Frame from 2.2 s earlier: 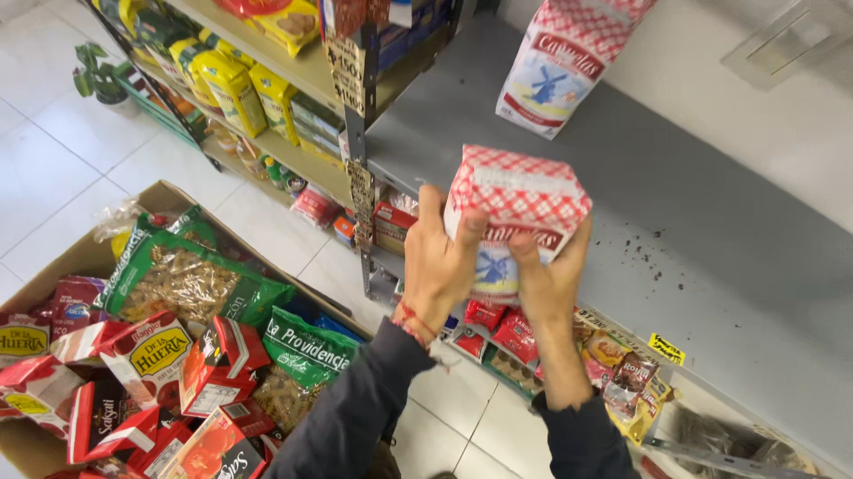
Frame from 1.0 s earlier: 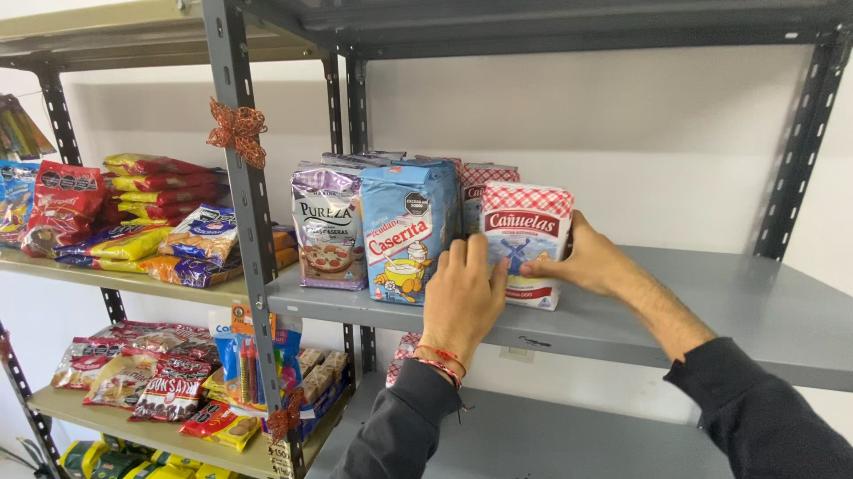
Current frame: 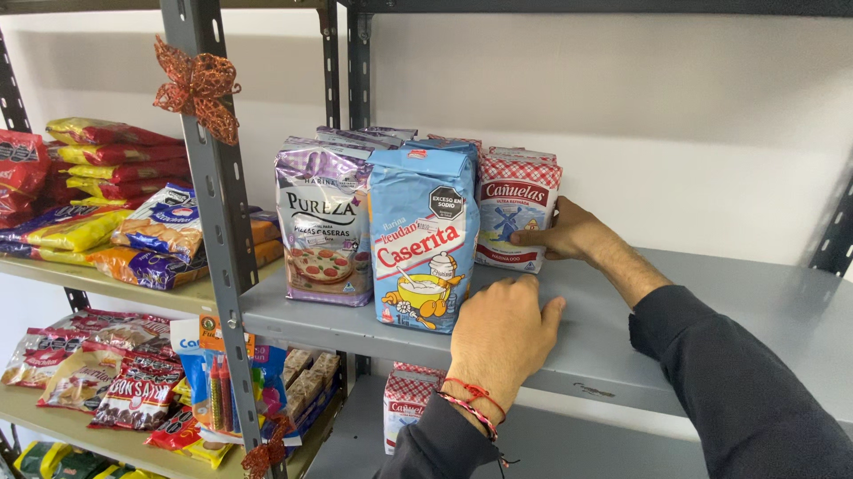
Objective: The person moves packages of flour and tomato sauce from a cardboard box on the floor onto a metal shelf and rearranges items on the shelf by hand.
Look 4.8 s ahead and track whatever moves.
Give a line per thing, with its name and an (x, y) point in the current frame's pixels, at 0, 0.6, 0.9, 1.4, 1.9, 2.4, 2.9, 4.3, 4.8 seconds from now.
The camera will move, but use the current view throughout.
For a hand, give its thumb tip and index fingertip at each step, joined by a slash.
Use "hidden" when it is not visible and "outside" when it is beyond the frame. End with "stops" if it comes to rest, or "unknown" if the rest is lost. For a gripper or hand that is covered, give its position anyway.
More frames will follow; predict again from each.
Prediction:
red-checkered Cañuelas flour bag: (513, 213) (530, 221) (530, 221) (530, 221) (530, 221) (530, 221) (530, 221) (530, 221) hidden
red-checkered Cañuelas flour bag: (408, 411) (408, 411) (408, 411) (408, 411) (408, 411) (404, 419) outside (569, 328) (516, 255)
left hand: (555, 301)/(529, 301) (554, 296)/(526, 290) (541, 301)/(523, 298) outside outside/(394, 471) (393, 434)/(376, 417) outside (601, 286)/(516, 276) (508, 306)/(495, 290)
right hand: (497, 241)/(534, 215) (542, 286)/(573, 235) (560, 313)/(555, 294) outside/(518, 475) outside/(443, 467) (411, 456)/(430, 425) outside (531, 372)/(578, 277) (496, 288)/(537, 239)

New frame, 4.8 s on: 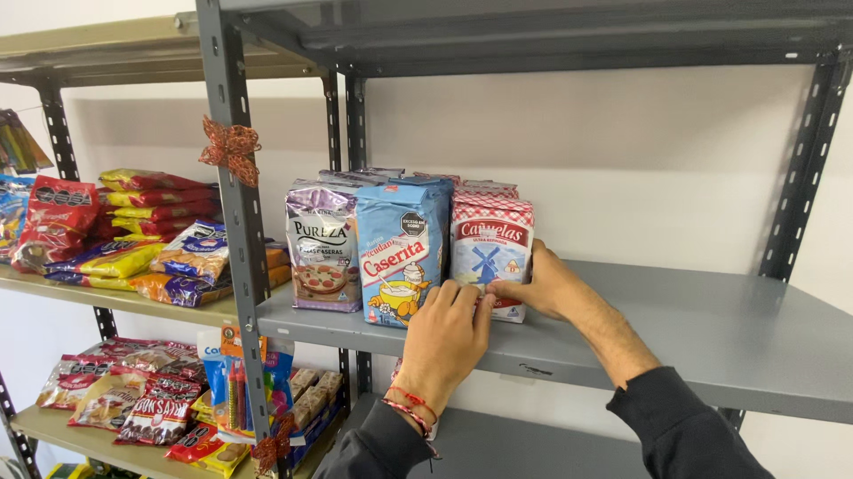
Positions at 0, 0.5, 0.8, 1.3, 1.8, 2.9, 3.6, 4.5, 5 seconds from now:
red-checkered Cañuelas flour bag: (490, 258) (483, 244) stops
red-checkered Cañuelas flour bag: (418, 394) (418, 394) (418, 394) (418, 394) (418, 394) (418, 394) (416, 412) outside (478, 429)
left hand: (487, 302)/(476, 291) (497, 301)/(486, 296) (500, 301)/(486, 304) (499, 301)/(486, 307) (506, 294)/(491, 287) (405, 469)/(402, 466) outside/(392, 469) outside (357, 461)/(448, 389)
right hand: (477, 289)/(514, 248) (476, 274)/(512, 243) (474, 270)/(510, 244) (477, 268)/(519, 242) (524, 309)/(518, 291) outside/(432, 439) (413, 444)/(437, 414) outside (491, 463)/(511, 372)

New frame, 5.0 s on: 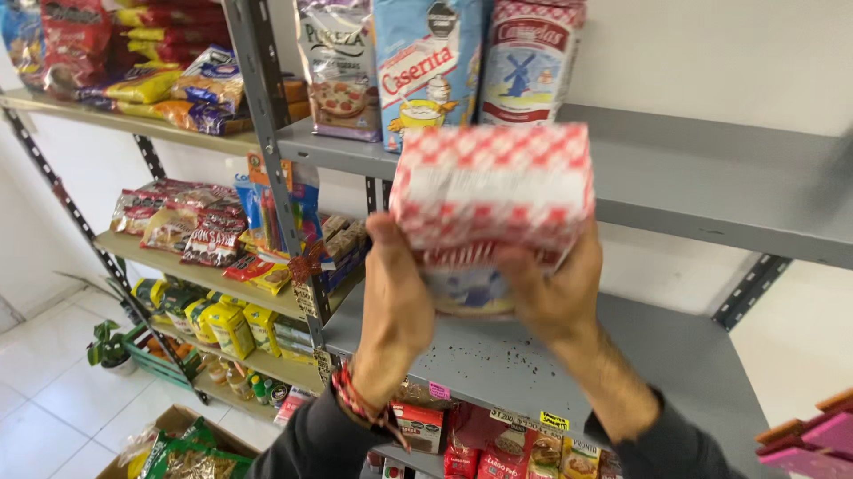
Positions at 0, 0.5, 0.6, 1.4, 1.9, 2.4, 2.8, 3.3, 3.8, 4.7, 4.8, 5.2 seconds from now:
red-checkered Cañuelas flour bag: (489, 220) (546, 71) (538, 69) (530, 63) (530, 65) (525, 76) stops
red-checkered Cañuelas flour bag: (439, 226) (439, 226) (439, 226) (439, 226) (439, 226) (439, 226) (439, 226) (439, 226) (448, 233) (423, 283) (428, 302) (437, 346)
left hand: (367, 224)/(465, 196) (491, 123)/(482, 98) (485, 142)/(488, 117) (530, 140)/(514, 151) (528, 137)/(517, 144) (480, 125)/(495, 121) (414, 249)/(430, 236) (411, 309)/(413, 301) (421, 295)/(428, 300) (402, 294)/(396, 285) (409, 306)/(414, 295) (417, 358)/(422, 351)
right hand: (499, 256)/(533, 184) (551, 36)/(576, 48) (529, 53)/(567, 58) (522, 114)/(579, 84) (524, 110)/(580, 79) (547, 145)/(601, 97) (497, 290)/(508, 296) (421, 335)/(412, 311) (439, 248)/(481, 239) (430, 323)/(444, 293) (433, 342)/(447, 305) (433, 392)/(434, 357)

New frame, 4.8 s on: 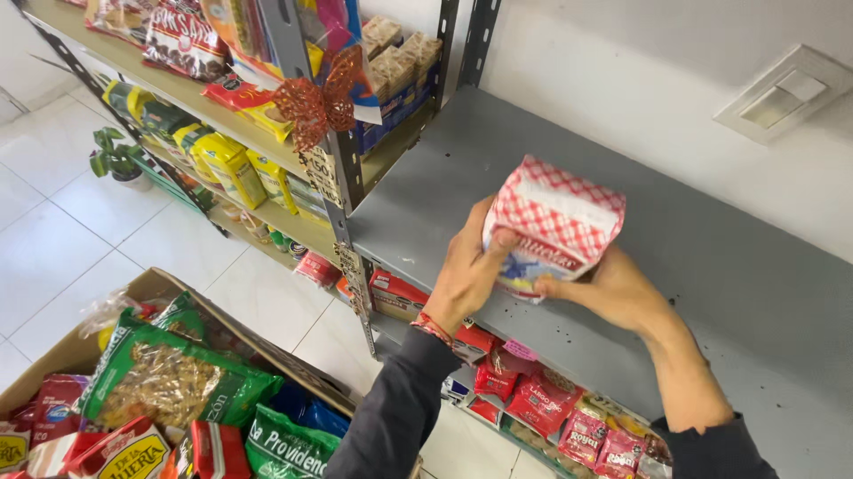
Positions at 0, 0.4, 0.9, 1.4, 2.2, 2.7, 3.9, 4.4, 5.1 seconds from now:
red-checkered Cañuelas flour bag: (549, 229) (567, 333) hidden hidden hidden hidden hidden hidden hidden
left hand: (515, 232)/(506, 196) (529, 361)/(515, 308) unknown
right hand: (524, 282)/(552, 219) (520, 378)/(528, 316) outside unknown

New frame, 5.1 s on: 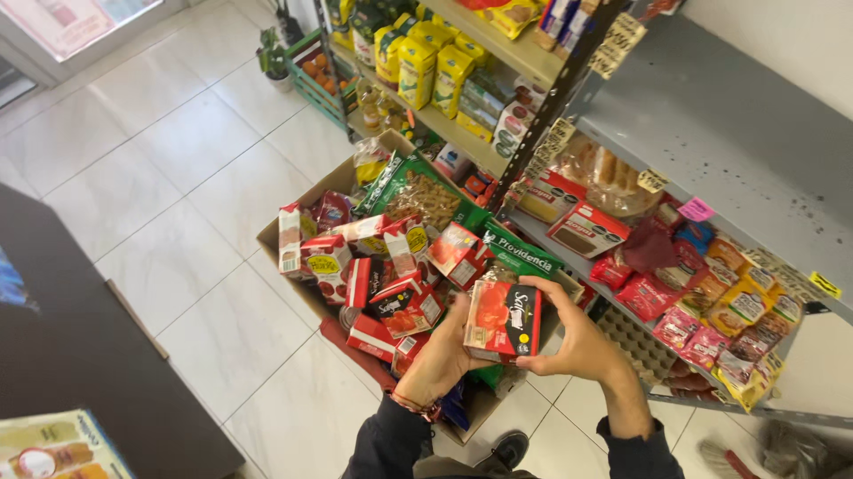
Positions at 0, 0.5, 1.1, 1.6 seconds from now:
red and black Salsati tomato sauce carton: (504, 321) (650, 281) outside outside
left hand: (466, 301)/(499, 313) (686, 311)/(619, 267) outside outside
right hand: (516, 353)/(522, 277) (697, 318)/(681, 248) outside unknown

